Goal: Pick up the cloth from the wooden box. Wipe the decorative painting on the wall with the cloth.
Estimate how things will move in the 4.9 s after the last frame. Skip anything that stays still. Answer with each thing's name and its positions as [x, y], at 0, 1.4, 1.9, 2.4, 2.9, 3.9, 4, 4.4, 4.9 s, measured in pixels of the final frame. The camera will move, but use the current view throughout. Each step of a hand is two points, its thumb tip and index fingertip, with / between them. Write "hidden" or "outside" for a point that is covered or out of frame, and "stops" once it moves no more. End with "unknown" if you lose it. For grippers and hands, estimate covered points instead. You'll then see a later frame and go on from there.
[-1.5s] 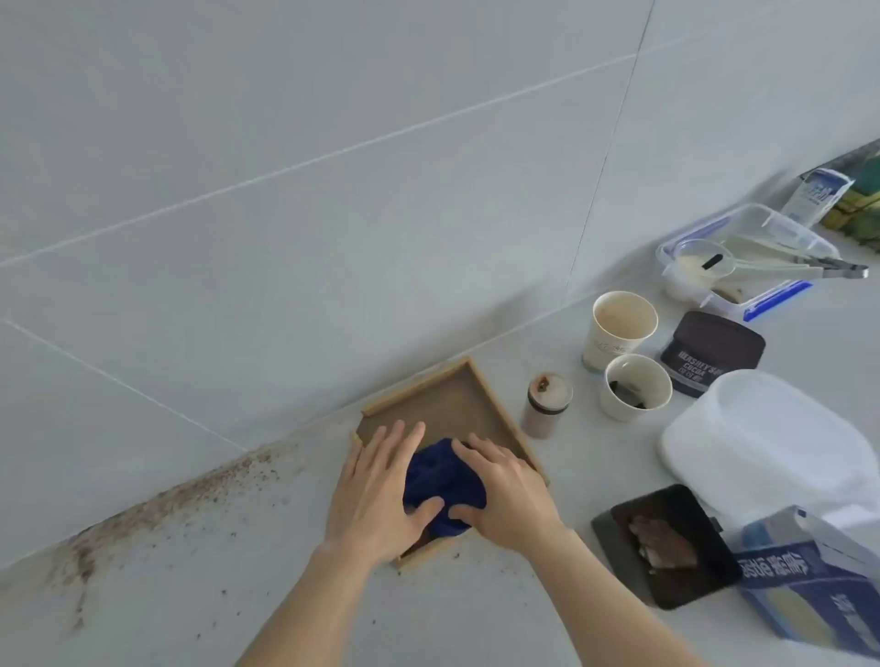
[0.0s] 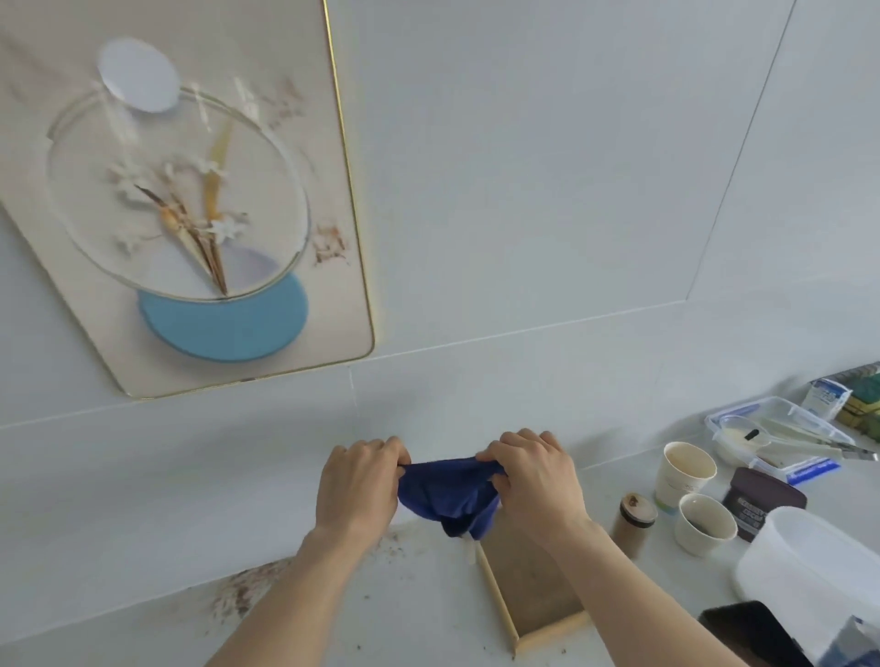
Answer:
dark blue cloth: [451, 495] [383, 318] [370, 263] [384, 276] [373, 232] [329, 144] [334, 146] [349, 80] [353, 178]
left hand: [393, 461]/[404, 458] [307, 292]/[304, 249] [303, 246]/[292, 194] [302, 248]/[291, 191] [303, 247]/[290, 190] [301, 217]/[241, 135] stops
right hand: [510, 496]/[488, 487] [388, 279]/[405, 263] [348, 281]/[345, 255] [382, 289]/[348, 271] [395, 247]/[365, 227] [331, 165]/[309, 134] [336, 170]/[312, 141] [373, 110]/[335, 69] [381, 204]/[341, 181]

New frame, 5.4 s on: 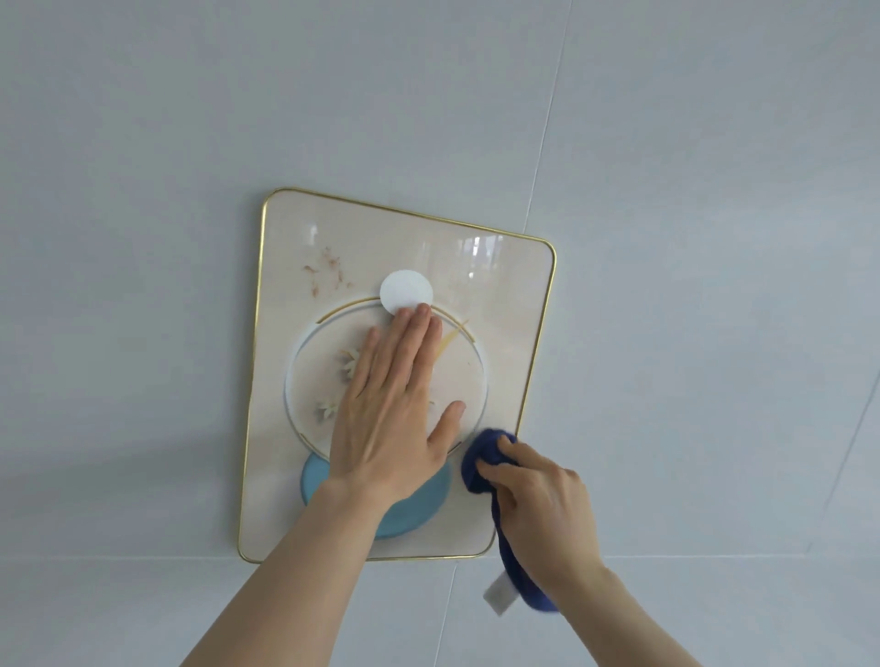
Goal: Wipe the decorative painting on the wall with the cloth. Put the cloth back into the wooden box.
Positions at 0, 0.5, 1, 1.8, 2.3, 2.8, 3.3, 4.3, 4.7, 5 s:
dark blue cloth: [500, 502] [392, 291] [340, 304] [352, 265] [376, 317] [429, 415] [446, 571] outside outside [486, 655]
left hand: [455, 398]/[432, 318] [363, 388]/[285, 309] [368, 396]/[285, 320] [366, 398]/[285, 320] [366, 398]/[282, 319] [364, 398]/[281, 320] [341, 399]/[286, 324] [438, 585]/[416, 580] [423, 593]/[410, 582] [417, 593]/[406, 585]
right hand: [518, 505]/[486, 489] [408, 312]/[390, 294] [342, 308]/[310, 295] [353, 269]/[322, 253] [372, 320]/[352, 304] [433, 431]/[404, 411] [448, 519]/[419, 511] outside [559, 628]/[543, 632] [559, 614]/[548, 623]

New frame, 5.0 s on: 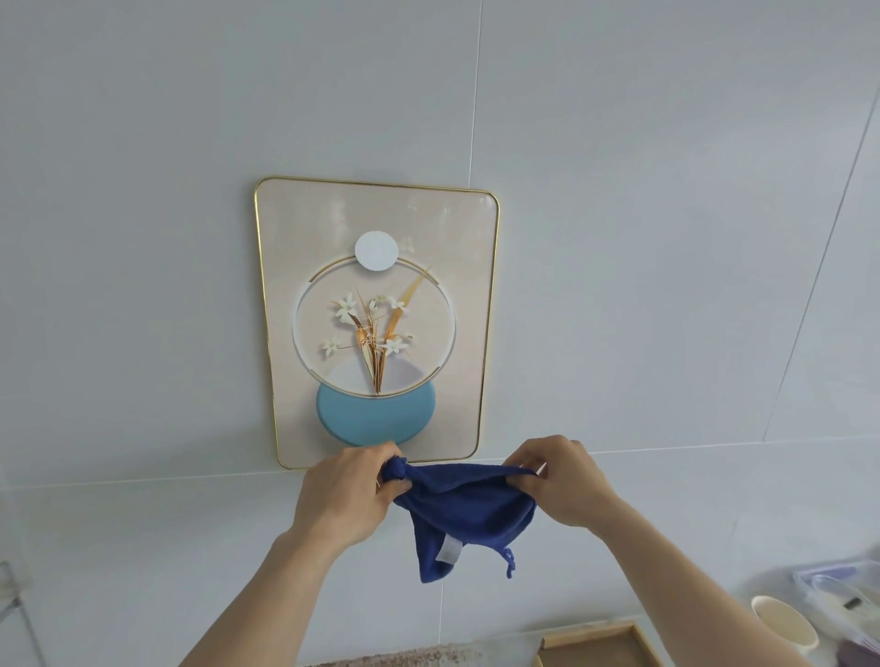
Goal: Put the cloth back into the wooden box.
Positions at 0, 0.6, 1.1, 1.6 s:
dark blue cloth: [461, 506] [559, 553] [642, 639] outside
left hand: [407, 470]/[399, 466] [508, 509]/[502, 506] [592, 608]/[586, 601] outside/[599, 664]
right hand: [517, 478]/[505, 481] [619, 525]/[607, 524] [683, 620]/[679, 615] outside

